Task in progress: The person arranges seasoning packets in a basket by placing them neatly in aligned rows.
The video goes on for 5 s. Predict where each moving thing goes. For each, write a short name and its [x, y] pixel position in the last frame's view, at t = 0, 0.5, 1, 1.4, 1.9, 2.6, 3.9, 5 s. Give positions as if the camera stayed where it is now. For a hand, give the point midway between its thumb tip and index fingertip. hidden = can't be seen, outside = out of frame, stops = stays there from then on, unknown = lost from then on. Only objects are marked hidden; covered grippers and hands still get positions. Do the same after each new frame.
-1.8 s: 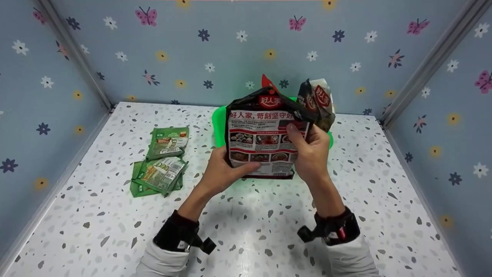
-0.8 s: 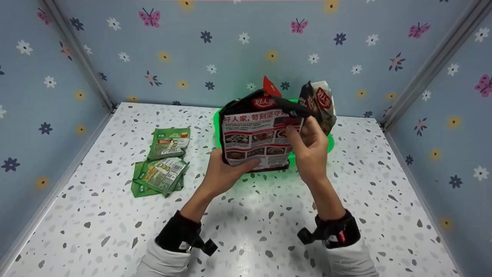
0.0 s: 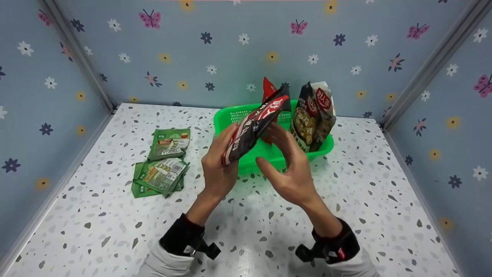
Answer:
black and red fish seasoning packet: [256, 125] [265, 136] [267, 136] [267, 132] [276, 126] [322, 111] [306, 113] [286, 123]
left hand: [232, 132] [239, 139] [243, 142] [246, 142] [255, 149] [256, 159] [251, 161] [251, 161]
right hand: [258, 137] [248, 147] [259, 142] [267, 138] [281, 128] [328, 113] [300, 120] [283, 120]

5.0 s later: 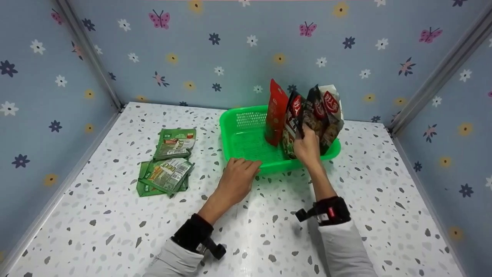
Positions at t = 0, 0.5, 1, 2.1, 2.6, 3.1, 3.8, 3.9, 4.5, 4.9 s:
right hand: [289, 123] [290, 133] [295, 136] [288, 135] [290, 137] [289, 136] [292, 137] [290, 137] [287, 135] [288, 120]

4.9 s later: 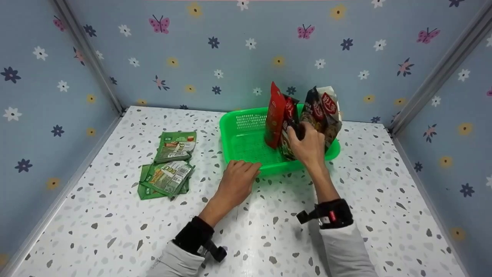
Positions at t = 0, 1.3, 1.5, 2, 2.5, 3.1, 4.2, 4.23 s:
left hand: [256, 165] [255, 164] [255, 165] [255, 164] [255, 164] [256, 165] [200, 139] [198, 140]
right hand: [287, 121] [254, 156] [254, 161] [256, 166] stops

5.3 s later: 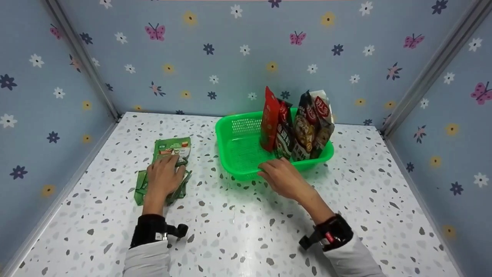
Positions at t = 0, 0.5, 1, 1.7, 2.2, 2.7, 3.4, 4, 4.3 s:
green and orange soup packet: [171, 152] [167, 157] [167, 156] [169, 153] [171, 145] [177, 135] [210, 124] [254, 140] [262, 146]
left hand: [176, 156] [173, 159] [171, 158] [157, 158] [158, 151] [159, 141] [189, 132] [227, 145] [235, 147]
right hand: [252, 169] [252, 169] [252, 169] [252, 169] [252, 169] [252, 168] [252, 159] [265, 142] [269, 142]

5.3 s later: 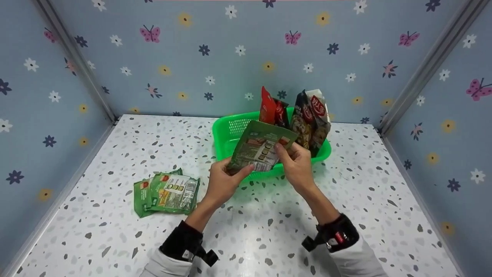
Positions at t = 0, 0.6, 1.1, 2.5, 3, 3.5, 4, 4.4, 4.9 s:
green and orange soup packet: [261, 148] [260, 149] [259, 148] [264, 155] [267, 154] [274, 146] [277, 143] [280, 142] [280, 138]
left hand: [247, 158] [247, 157] [244, 155] [242, 159] [245, 160] [244, 159] [242, 159] [241, 165] [243, 170]
right hand: [269, 139] [268, 139] [268, 140] [256, 151] [257, 151] [264, 145] [269, 143] [271, 142] [271, 139]

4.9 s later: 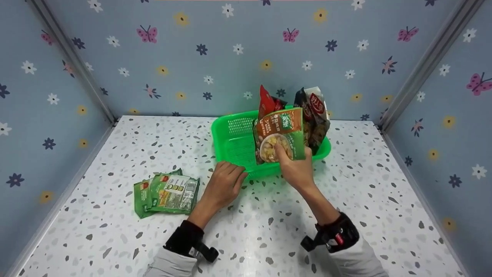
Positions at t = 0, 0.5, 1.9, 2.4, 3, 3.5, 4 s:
green and orange soup packet: [279, 136] [266, 135] [256, 145] [259, 144] [262, 145] stops
right hand: [269, 138] [259, 142] [260, 151] [261, 149] [266, 149] stops

